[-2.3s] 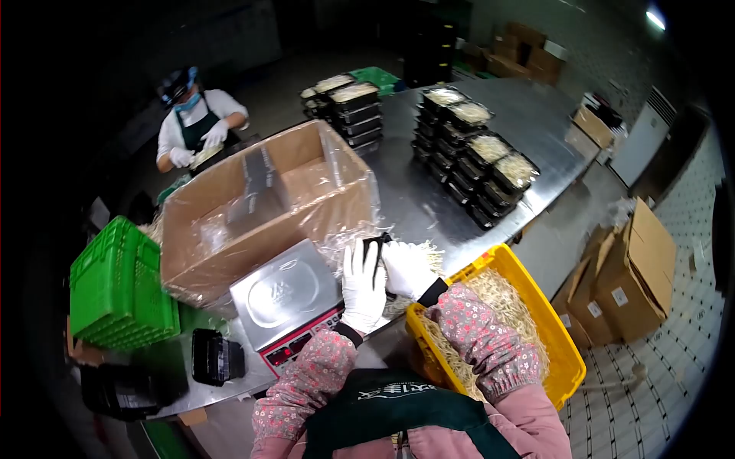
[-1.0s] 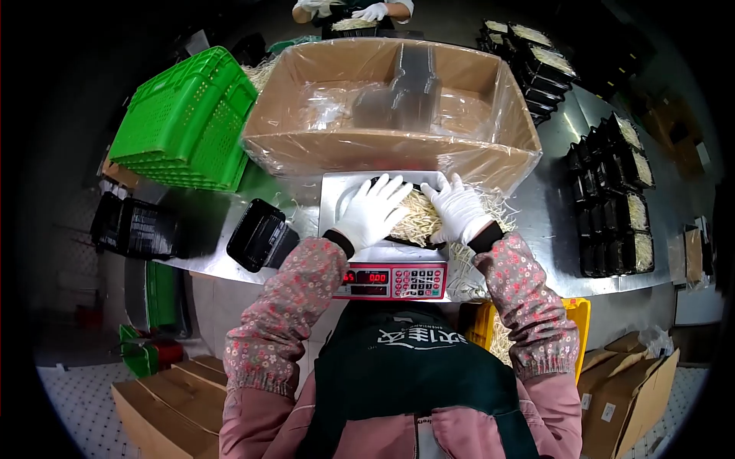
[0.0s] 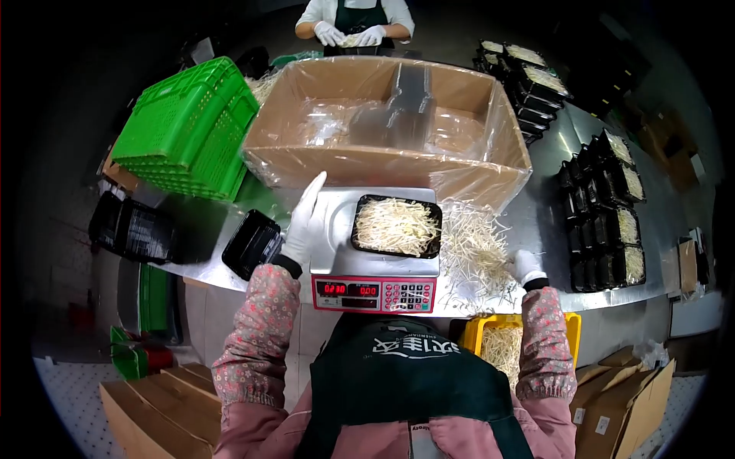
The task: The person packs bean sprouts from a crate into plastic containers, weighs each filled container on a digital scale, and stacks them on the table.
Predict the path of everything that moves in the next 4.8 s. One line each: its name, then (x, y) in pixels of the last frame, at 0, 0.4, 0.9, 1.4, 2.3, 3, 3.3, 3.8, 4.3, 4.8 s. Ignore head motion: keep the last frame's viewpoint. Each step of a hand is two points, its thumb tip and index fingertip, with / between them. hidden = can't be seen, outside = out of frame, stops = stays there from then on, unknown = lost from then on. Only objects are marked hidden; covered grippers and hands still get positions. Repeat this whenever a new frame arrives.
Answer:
clear plastic lid: hidden hidden hidden hidden hidden (399, 116) (461, 122) (398, 188) (396, 220) (406, 221)
small handful of bean sprouts: (505, 266) (427, 207) hidden hidden hidden hidden hidden hidden hidden hidden
left hand: (324, 198)/(325, 175) (337, 199)/(345, 184) (366, 212)/(362, 187) (377, 220)/(376, 191) (390, 224)/(387, 190) (359, 244)/(345, 197) (381, 245)/(378, 204) (331, 169)/(335, 147) (350, 199)/(346, 186) (378, 225)/(381, 210)
right hand: (506, 266)/(509, 260) (441, 218)/(438, 202) (409, 230)/(411, 193) (400, 237)/(396, 201) (404, 150)/(409, 131) (406, 101)/(409, 102) (482, 131)/(475, 126) (447, 211)/(444, 171) (402, 243)/(399, 197) (450, 223)/(446, 204)

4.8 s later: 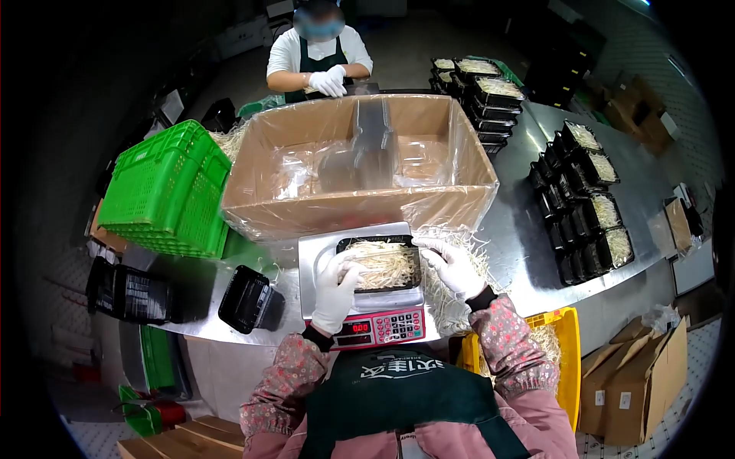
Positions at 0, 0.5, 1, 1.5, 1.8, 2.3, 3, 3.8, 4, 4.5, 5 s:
black plastic container: (379, 264) (376, 268) (376, 267) (445, 290) (591, 215) (614, 205) stops
black plastic container: (245, 299) (245, 299) (245, 299) (245, 299) (244, 299) (243, 298) (242, 296) (232, 294) (244, 290) (451, 257) (466, 270)
clear plastic lid: (379, 262) (376, 265) (377, 265) (447, 289) (592, 213) (616, 202) stops
left hand: (355, 269)/(356, 253) (341, 248)/(345, 246) (345, 290)/(344, 287) (406, 283)/(402, 275) (382, 252)/(375, 235) (399, 268)/(386, 243) (256, 307)/(239, 301) (242, 303)/(238, 306) (244, 293)/(233, 304) (435, 275)/(433, 263) (505, 414)/(539, 396)
right hand: (422, 254)/(417, 237) (397, 241)/(399, 243) (408, 284)/(418, 279) (469, 287)/(468, 270) (604, 232)/(606, 230) (626, 210)/(618, 220) (505, 254)/(501, 245) (352, 324)/(350, 297) (329, 287)/(329, 261) (457, 340)/(474, 318) (489, 453)/(526, 443)

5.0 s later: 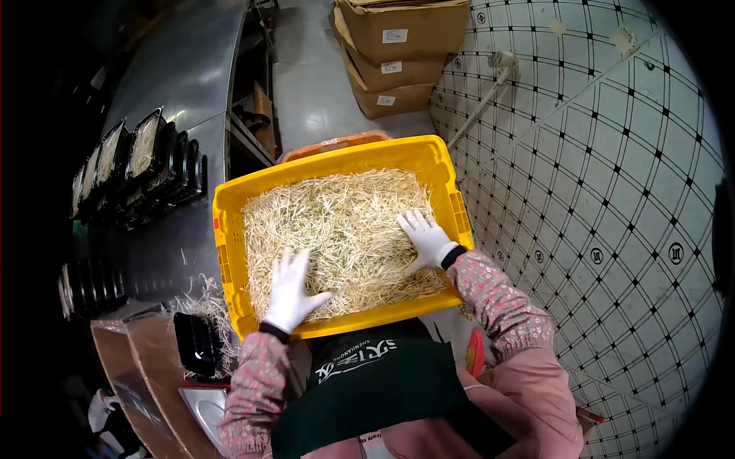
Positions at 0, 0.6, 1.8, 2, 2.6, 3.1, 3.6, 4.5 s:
left hand: (328, 296)/(305, 250) (375, 285)/(375, 227) (299, 338)/(295, 309) (272, 294)/(273, 283) (279, 224)/(273, 201) (290, 314)/(273, 263) (277, 315)/(279, 279) (286, 281)/(277, 243)
right hand: (408, 275)/(402, 216) (406, 272)/(392, 226) (332, 326)/(319, 309) (317, 259)/(320, 257) (299, 213)/(306, 185) (323, 290)/(302, 251) (300, 240)/(297, 218) (290, 246)/(285, 212)

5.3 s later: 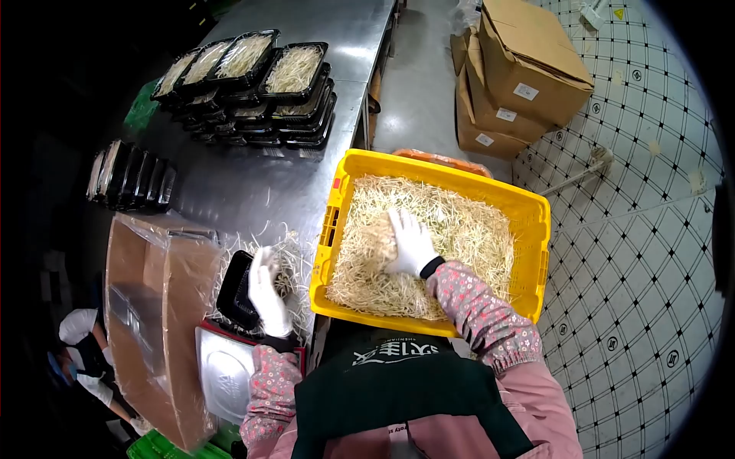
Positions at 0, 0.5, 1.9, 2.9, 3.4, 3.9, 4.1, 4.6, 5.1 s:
black plastic container: (239, 289) (246, 288) (215, 370) (214, 385) (215, 374) (208, 387) (213, 382) (212, 383) (214, 377)
bunch of bean sprouts: (374, 243) (391, 266) (214, 377) (215, 382) (219, 374) (210, 384) (213, 376) (211, 376) (215, 370)
left hand: (262, 267)/(259, 248) (235, 304)/(217, 313) (219, 383)/(206, 382) (230, 397)/(183, 387) (226, 387)/(196, 379) (211, 397)/(188, 389) (215, 398)/(196, 387) (209, 392)/(193, 385) (210, 381)/(194, 371)
right hand: (389, 268)/(394, 208) (400, 282)/(398, 235) (215, 382)/(196, 380) (223, 390)/(191, 374) (229, 378)/(203, 379) (211, 389)/(180, 374) (230, 381)/(184, 364) (221, 380)/(182, 365) (199, 351)/(202, 345)

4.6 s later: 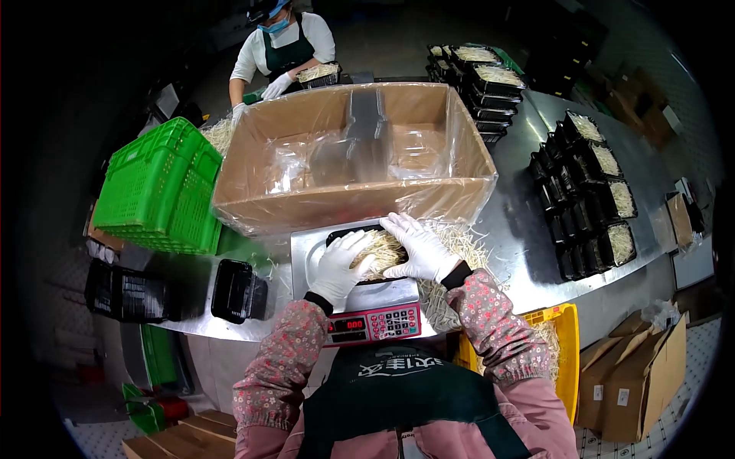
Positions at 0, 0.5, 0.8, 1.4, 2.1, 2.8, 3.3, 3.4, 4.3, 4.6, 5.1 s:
clear plastic lid: hidden hidden hidden hidden hidden hidden (322, 157) (323, 159) (371, 246) (370, 255) (372, 255)
bunch of bean sprouts: (378, 254) (382, 255) (367, 256) (367, 256) (377, 247) (369, 253) (361, 251) (361, 251) (372, 255) stops
left hand: (367, 258)/(366, 236) (376, 256)/(378, 233) (326, 238)/(328, 217) (282, 267)/(273, 245) (363, 247)/(365, 228) (377, 245)/(375, 239) (298, 263)/(300, 249) (289, 277)/(290, 265) (337, 235)/(333, 222) (334, 244)/(337, 238) (339, 283)/(338, 281)
right hand: (389, 272)/(387, 219) (410, 238)/(414, 239) (389, 233)/(393, 224) (422, 233)/(424, 226) (372, 274)/(375, 273) (371, 243)/(376, 225) (340, 165)/(343, 156) (341, 163)/(345, 160) (404, 228)/(402, 218) (395, 228)/(395, 229) (406, 270)/(417, 268)

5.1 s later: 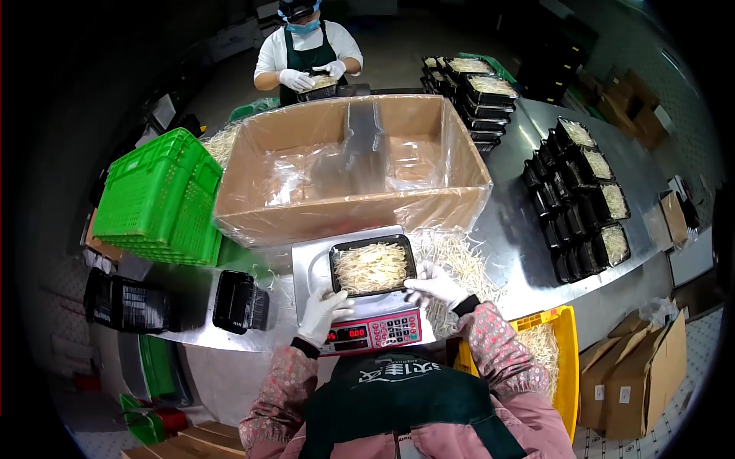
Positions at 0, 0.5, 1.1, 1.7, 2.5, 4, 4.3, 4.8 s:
black plastic container: (373, 266) (432, 289) (626, 241) stops
clear plastic lid: (373, 264) (435, 287) (628, 239) stops
bunch of bean sprouts: (372, 267) (432, 288) (628, 240) stops
left hand: (342, 292)/(340, 290) (385, 290)/(379, 284) (447, 262)/(451, 253) (344, 243)/(340, 231) (623, 211)/(631, 202) (605, 185)/(610, 170) (455, 180)/(463, 149) (232, 331)/(229, 327)
right hand: (406, 278)/(417, 276) (471, 289)/(471, 273) (630, 251)/(628, 254) (642, 274)/(646, 273) (624, 232)/(632, 229) (644, 241)/(654, 236) (567, 309)/(581, 295) (449, 343)/(460, 321)

